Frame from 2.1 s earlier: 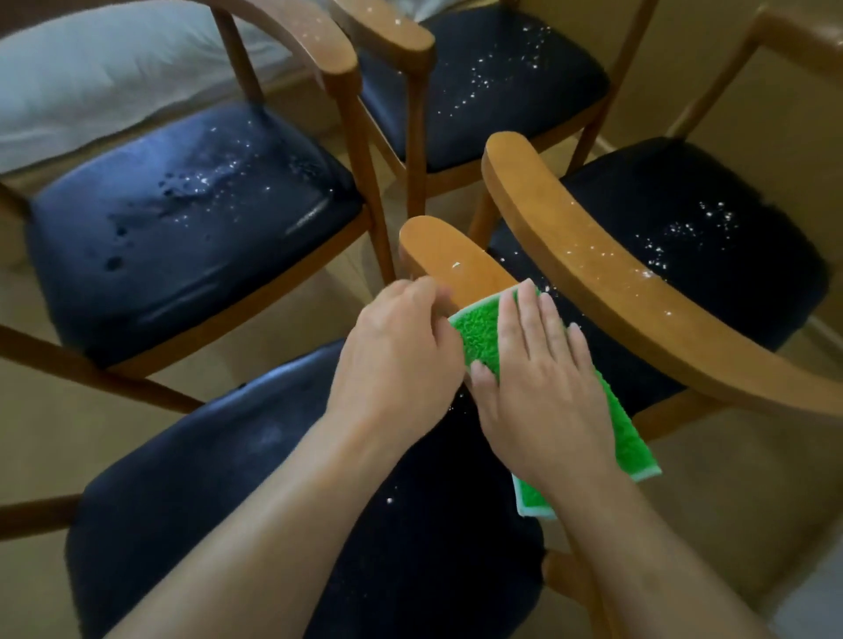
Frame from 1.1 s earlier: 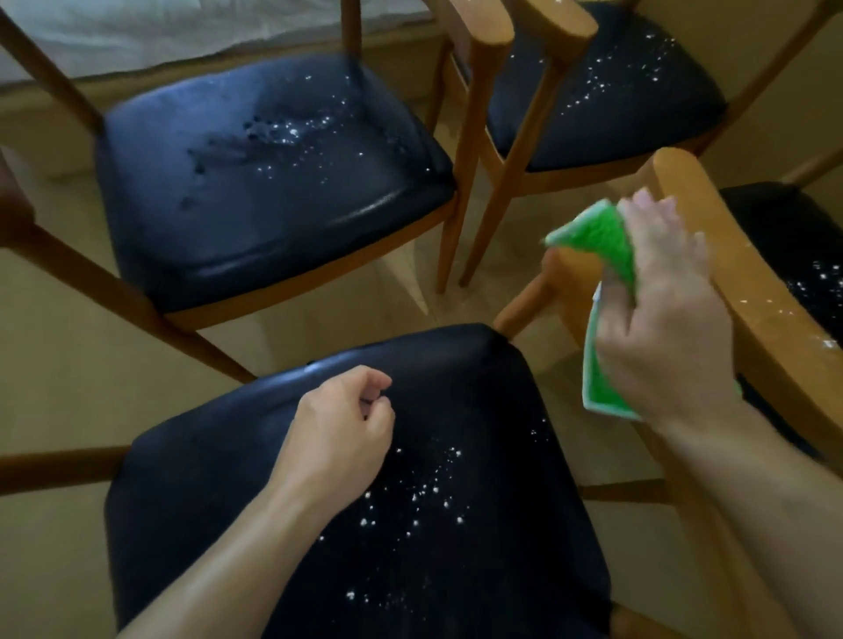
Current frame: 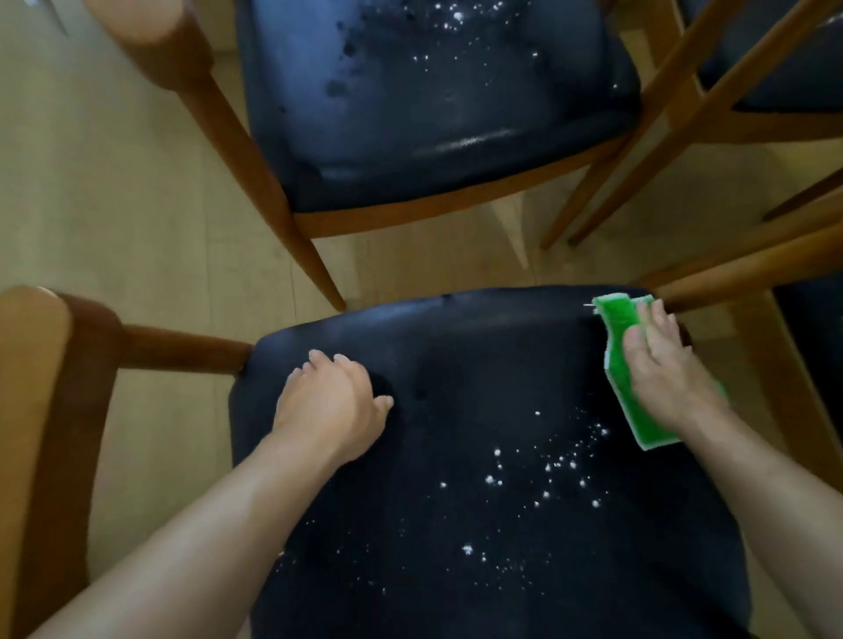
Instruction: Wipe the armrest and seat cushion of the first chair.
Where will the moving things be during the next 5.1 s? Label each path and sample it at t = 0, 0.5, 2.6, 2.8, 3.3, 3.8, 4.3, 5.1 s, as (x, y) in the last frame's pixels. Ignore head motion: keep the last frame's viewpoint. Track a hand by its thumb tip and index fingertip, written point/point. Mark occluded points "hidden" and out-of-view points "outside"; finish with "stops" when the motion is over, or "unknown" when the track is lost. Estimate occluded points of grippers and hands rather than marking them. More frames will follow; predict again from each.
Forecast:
green cleaning cloth with white trim: (648, 372) (557, 410) (355, 406) (308, 382) (318, 523) (309, 539) (380, 396) (339, 478)
left hand: (385, 394)/(335, 363) (387, 409)/(362, 391) (234, 398)/(205, 312) (138, 365)/(73, 257) (105, 355)/(72, 249) (109, 349)/(87, 250) (114, 342)/(80, 239) (120, 336)/(83, 232)
right hand: (630, 327)/(641, 301) (521, 420)/(514, 369) (268, 399)/(279, 338) (240, 357)/(267, 311) (259, 528)/(264, 456) (247, 564)/(252, 493) (339, 372)/(372, 318) (295, 467)/(327, 407)

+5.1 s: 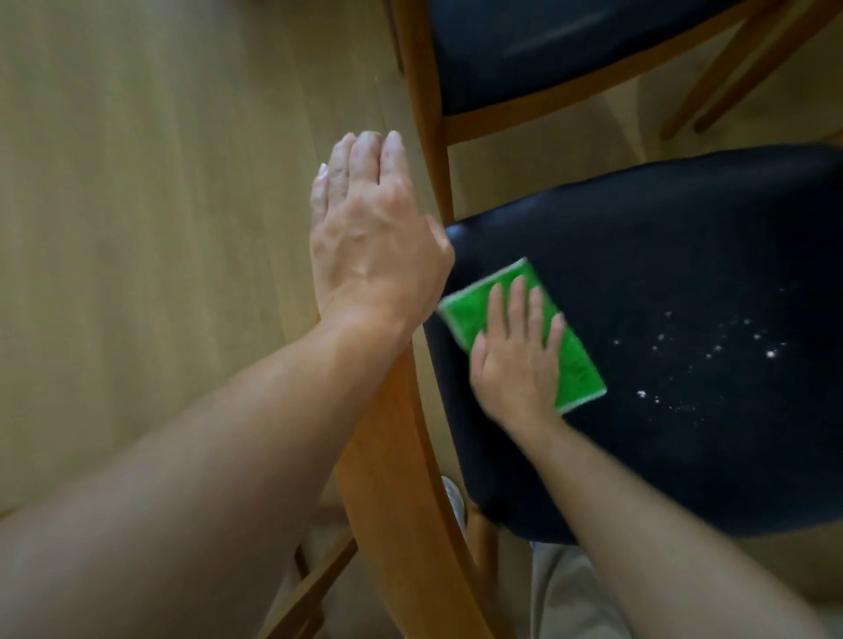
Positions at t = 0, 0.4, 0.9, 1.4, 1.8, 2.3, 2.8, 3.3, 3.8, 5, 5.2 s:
green cleaning cloth with white trim: (522, 343) (530, 483) (548, 451) (583, 402) (744, 311) (792, 282) (722, 353) (685, 390) outside (729, 302) (818, 275)
left hand: (414, 202)/(381, 122) (411, 208)/(386, 130) (418, 220)/(405, 136) (497, 375)/(485, 292) (523, 410)/(480, 294) (522, 404)/(484, 296) stops
right hand: (484, 335)/(504, 287) (510, 517)/(479, 479) (527, 477)/(503, 432) (540, 410)/(536, 364) (711, 300)/(743, 256) (757, 277)/(780, 230) (702, 359)/(689, 307) (665, 395)/(666, 343) (827, 212)/outside (696, 311)/(687, 268) (782, 262)/(814, 224)

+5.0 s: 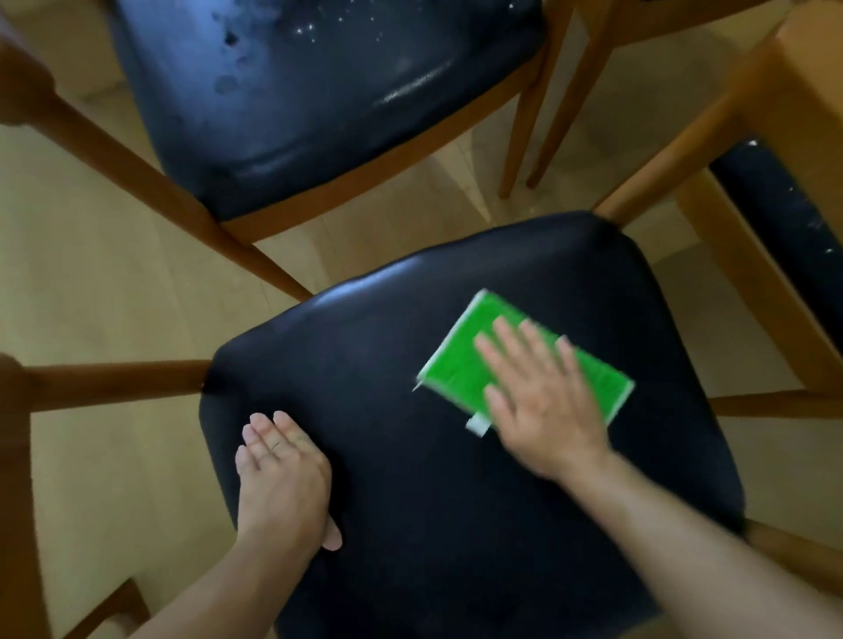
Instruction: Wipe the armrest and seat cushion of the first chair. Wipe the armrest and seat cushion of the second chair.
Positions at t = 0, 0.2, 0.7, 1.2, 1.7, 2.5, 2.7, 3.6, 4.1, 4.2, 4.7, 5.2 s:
green cleaning cloth with white trim: (524, 378) (595, 338) (611, 479) (577, 601) outside (398, 579) outside (333, 614) (307, 624) (300, 626) outside hidden
left hand: (338, 535)/(268, 416) (339, 533)/(269, 414) (409, 491)/(371, 370) (457, 487)/(455, 383) (451, 485)/(458, 384) (421, 433)/(397, 360) (377, 451)/(353, 375) (320, 444)/(313, 381) unknown
right hand: (494, 394)/(485, 345) (560, 331)/(583, 286) (593, 469)/(621, 423) (585, 580)/(645, 620) outside (335, 589)/(369, 520) outside outside/(285, 625) unknown

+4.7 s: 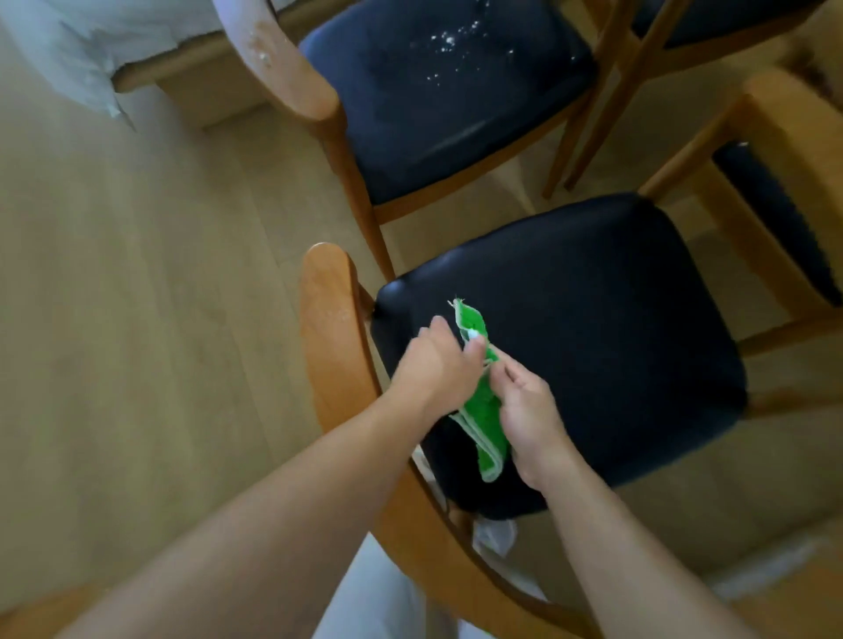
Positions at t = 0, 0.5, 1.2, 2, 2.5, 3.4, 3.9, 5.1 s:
green cleaning cloth with white trim: (479, 393) (721, 546) outside outside outside outside outside outside
left hand: (481, 330)/(449, 329) (813, 507)/(781, 511) outside outside outside outside (818, 100)/(764, 71) (817, 98)/(768, 84)
right hand: (492, 361)/(468, 345) (766, 472)/(692, 422) outside outside outside outside outside/(826, 17) (808, 91)/outside

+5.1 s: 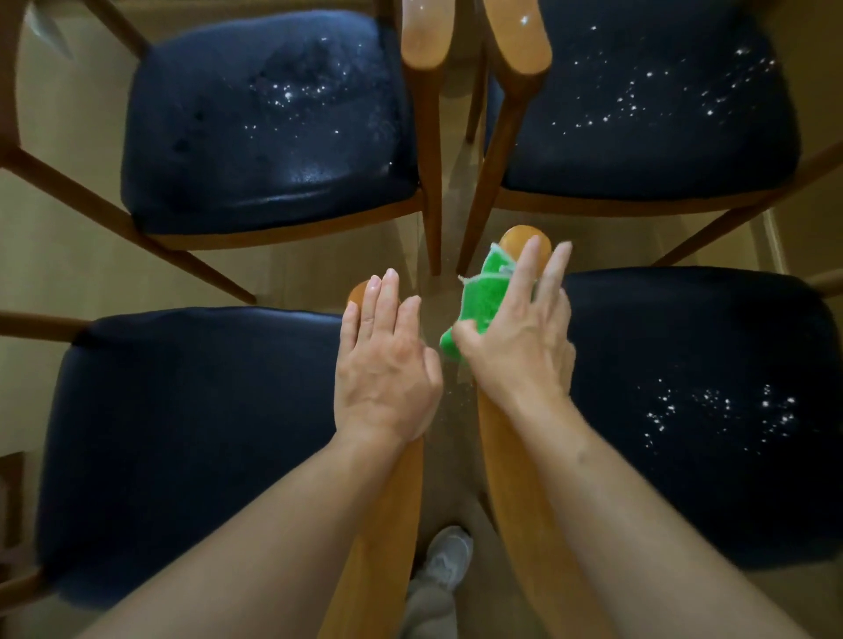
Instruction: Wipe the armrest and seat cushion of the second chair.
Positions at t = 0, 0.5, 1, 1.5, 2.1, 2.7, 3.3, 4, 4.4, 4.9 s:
green cleaning cloth with white trim: (498, 314) (503, 370) (516, 436) (505, 245) (499, 371) (548, 555) (560, 575) outside outside outside
left hand: (423, 338)/(413, 295) (421, 342)/(413, 301) (423, 341)/(415, 304) (425, 341)/(419, 309) (427, 341)/(421, 307) (430, 337)/(423, 303) (595, 412)/(567, 339) (580, 421)/(560, 354) (647, 535)/(635, 458) outside
right hand: (458, 319)/(535, 236) (453, 353)/(530, 266) (463, 424)/(524, 355) (487, 231)/(543, 182) (481, 350)/(568, 303) (526, 537)/(561, 504) (540, 556)/(570, 572) outside outside outside

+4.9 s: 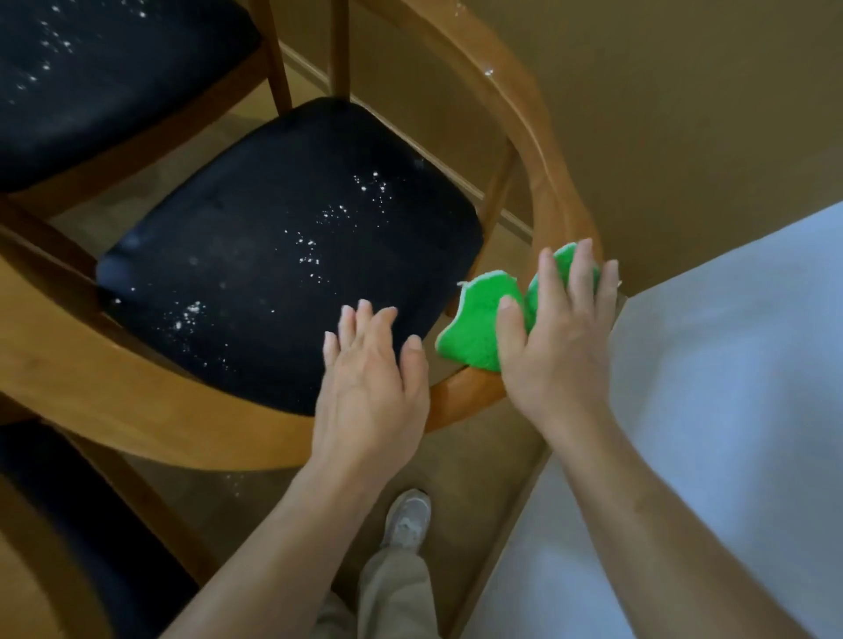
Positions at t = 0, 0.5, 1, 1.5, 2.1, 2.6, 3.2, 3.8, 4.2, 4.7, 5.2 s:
green cleaning cloth with white trim: (516, 314) (572, 282) (556, 271) (491, 330) (489, 333) (498, 321) (513, 311) (538, 280) (551, 260) (544, 152) (531, 100)
left hand: (411, 334)/(392, 297) (570, 295)/(559, 265) (503, 285)/(510, 268) (378, 317)/(394, 309) (292, 316)/(299, 328) (288, 319)/(298, 337) (288, 324)/(296, 352) (290, 331)/(297, 357) (318, 321)/(323, 349) (548, 143)/(541, 161) (546, 74)/(563, 118)
right hand: (509, 296)/(548, 255) (590, 280)/(556, 273) (550, 254)/(579, 199) (456, 356)/(461, 355) (446, 357)/(470, 344) (463, 344)/(481, 337) (506, 321)/(498, 318) (527, 270)/(523, 249) (570, 260)/(596, 231) (529, 165)/(545, 164) (528, 96)/(528, 103)

